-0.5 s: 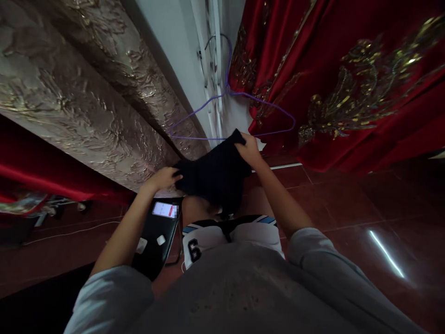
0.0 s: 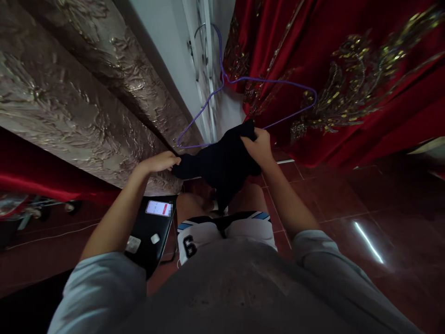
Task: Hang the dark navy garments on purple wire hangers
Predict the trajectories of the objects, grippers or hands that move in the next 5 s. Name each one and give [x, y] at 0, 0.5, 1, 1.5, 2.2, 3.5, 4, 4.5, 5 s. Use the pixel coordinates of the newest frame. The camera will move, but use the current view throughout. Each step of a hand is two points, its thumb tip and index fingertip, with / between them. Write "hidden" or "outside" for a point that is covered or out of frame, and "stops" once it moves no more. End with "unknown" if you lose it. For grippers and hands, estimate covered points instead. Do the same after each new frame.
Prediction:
dark navy shirt: [221, 163] [221, 154] [225, 149] [228, 146] [222, 156] [211, 134] [217, 144] [212, 145] [213, 150]
purple wire hanger: [228, 104] [218, 100] [215, 102] [213, 99] [211, 114] [189, 77] [200, 103] stops
left hand: [179, 161]/[174, 166] [181, 125]/[187, 118] [175, 118]/[178, 111] [181, 110]/[180, 108] [189, 118]/[186, 98] [176, 152]/[176, 133] [199, 148]/[204, 147] [213, 172]/[213, 174] [208, 145]/[209, 138]
right hand: [241, 137]/[246, 142] [267, 128]/[267, 115] [274, 120]/[278, 124] [281, 107]/[265, 120] [232, 161]/[232, 162] [283, 78]/[271, 86] [227, 148]/[230, 155] [210, 167]/[213, 178] [207, 112]/[207, 131]

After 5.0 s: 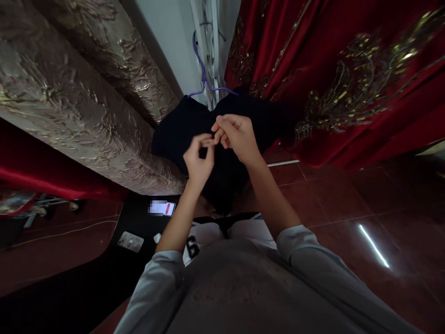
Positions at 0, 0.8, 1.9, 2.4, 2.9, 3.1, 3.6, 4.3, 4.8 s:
dark navy shirt: [218, 148] [223, 142] [215, 161] [225, 146] [227, 141] [231, 129] [209, 196] [218, 130] [211, 144]
purple wire hanger: [208, 100] [208, 100] [214, 106] [209, 102] [210, 99] [197, 93] [211, 154] [224, 78] [218, 97]
left hand: [213, 144]/[213, 137] [167, 140]/[169, 147] [169, 157]/[169, 157] [175, 115]/[175, 115] [175, 120]/[174, 116] [183, 112]/[177, 114] [219, 144]/[216, 127] [195, 158]/[189, 155] [193, 176]/[189, 171]
right hand: [213, 110]/[213, 129] [210, 153]/[209, 162] [237, 131]/[245, 139] [282, 110]/[279, 114] [310, 96]/[277, 107] [337, 77]/[271, 90] [216, 162]/[222, 127] [236, 116]/[260, 70] [222, 164]/[224, 168]

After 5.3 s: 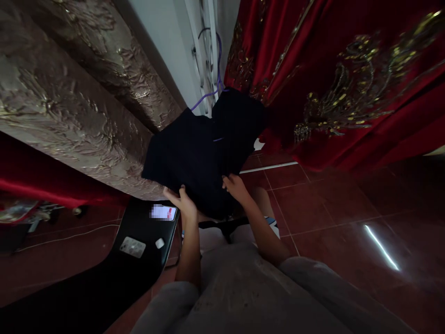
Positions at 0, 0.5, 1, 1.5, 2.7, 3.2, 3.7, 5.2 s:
dark navy shirt: [209, 153] [214, 141] [218, 150] [223, 145] [224, 179] [240, 181] [248, 177] [235, 148]
purple wire hanger: [218, 105] [218, 105] [218, 105] [218, 105] [218, 105] [218, 105] [218, 105] [232, 103]
left hand: [184, 187]/[176, 180] [222, 178]/[223, 181] [219, 129]/[215, 126] [190, 164]/[192, 166] [189, 187]/[184, 194] [237, 179]/[238, 165] [233, 193]/[231, 189] [188, 121]/[191, 110]
right hand: [222, 176]/[224, 184] [226, 145]/[223, 156] [223, 122]/[222, 138] [222, 157]/[221, 162] [238, 135]/[237, 139] [242, 140]/[247, 147] [254, 137]/[259, 145] [298, 104]/[281, 118]

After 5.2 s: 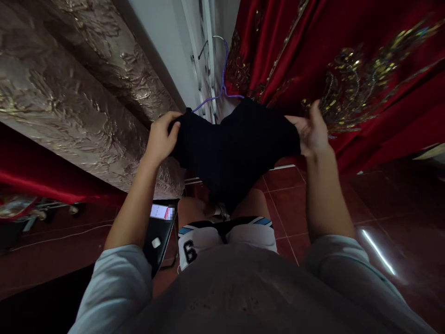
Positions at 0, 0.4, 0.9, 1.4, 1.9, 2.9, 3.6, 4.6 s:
dark navy shirt: [229, 148] [222, 157] [202, 176] [218, 156] [215, 149] [208, 151] [214, 145] [217, 173]
purple wire hanger: [224, 106] [193, 113] [178, 149] [210, 116] [202, 113] stops
left hand: [185, 122]/[188, 111] [199, 111]/[219, 105] [162, 138]/[161, 131] [211, 170]/[211, 157] [205, 148]/[203, 153] [220, 167]/[219, 165] [148, 136]/[157, 138] [172, 178]/[170, 177]
right hand: [287, 108]/[272, 120] [244, 174]/[237, 166] [232, 137]/[234, 145] [282, 111]/[280, 114] [220, 154]/[217, 168] [210, 123]/[212, 137] [206, 159]/[210, 168] [227, 136]/[231, 140]

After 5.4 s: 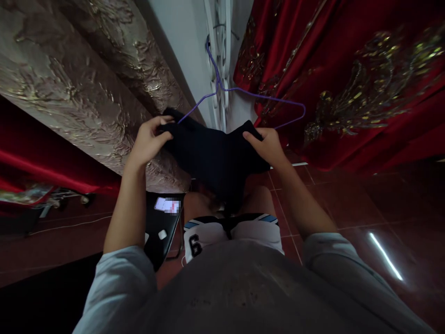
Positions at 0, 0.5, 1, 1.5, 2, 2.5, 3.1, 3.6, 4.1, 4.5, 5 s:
dark navy shirt: [217, 158] [238, 149] [238, 138] [231, 186] [214, 158] [221, 148] [227, 143] [231, 135] [228, 136] [232, 134] [230, 137]
purple wire hanger: [222, 107] [216, 101] [219, 101] [174, 143] [232, 113] [230, 104] [231, 100] stops
left hand: [174, 135]/[173, 133] [184, 111]/[186, 113] [181, 121]/[181, 117] [188, 122]/[193, 131] [175, 131]/[194, 125] [195, 162]/[192, 158] [208, 178]/[197, 168] [230, 178]/[231, 178] [230, 177]/[231, 179] [237, 165]/[234, 160] [176, 118]/[185, 118]
right hand: [244, 134]/[253, 144] [299, 108]/[296, 110] [321, 105]/[285, 98] [230, 165]/[223, 148] [251, 135]/[271, 104] [263, 131]/[271, 94] [231, 174]/[236, 185] [236, 172]/[240, 182] [233, 166]/[233, 176] [232, 124]/[229, 140] [228, 151]/[226, 159]

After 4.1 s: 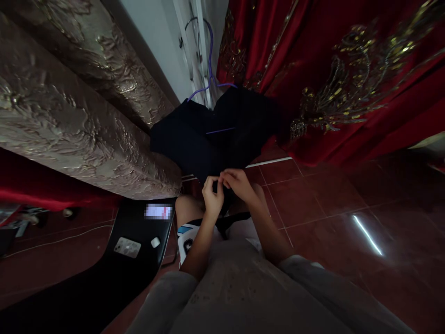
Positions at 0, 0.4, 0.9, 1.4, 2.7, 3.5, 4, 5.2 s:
dark navy shirt: [214, 137] [216, 136] [215, 140] [225, 140] [234, 174] [221, 163] [217, 161] [225, 147]
left hand: [219, 180]/[221, 182] [225, 167]/[221, 162] [154, 122]/[165, 122] [182, 160]/[184, 163] [208, 220]/[206, 217] unknown
right hand: [221, 169]/[222, 179] [213, 127]/[212, 144] [214, 154]/[213, 163] [211, 167]/[211, 155] [245, 134]/[253, 142] stops

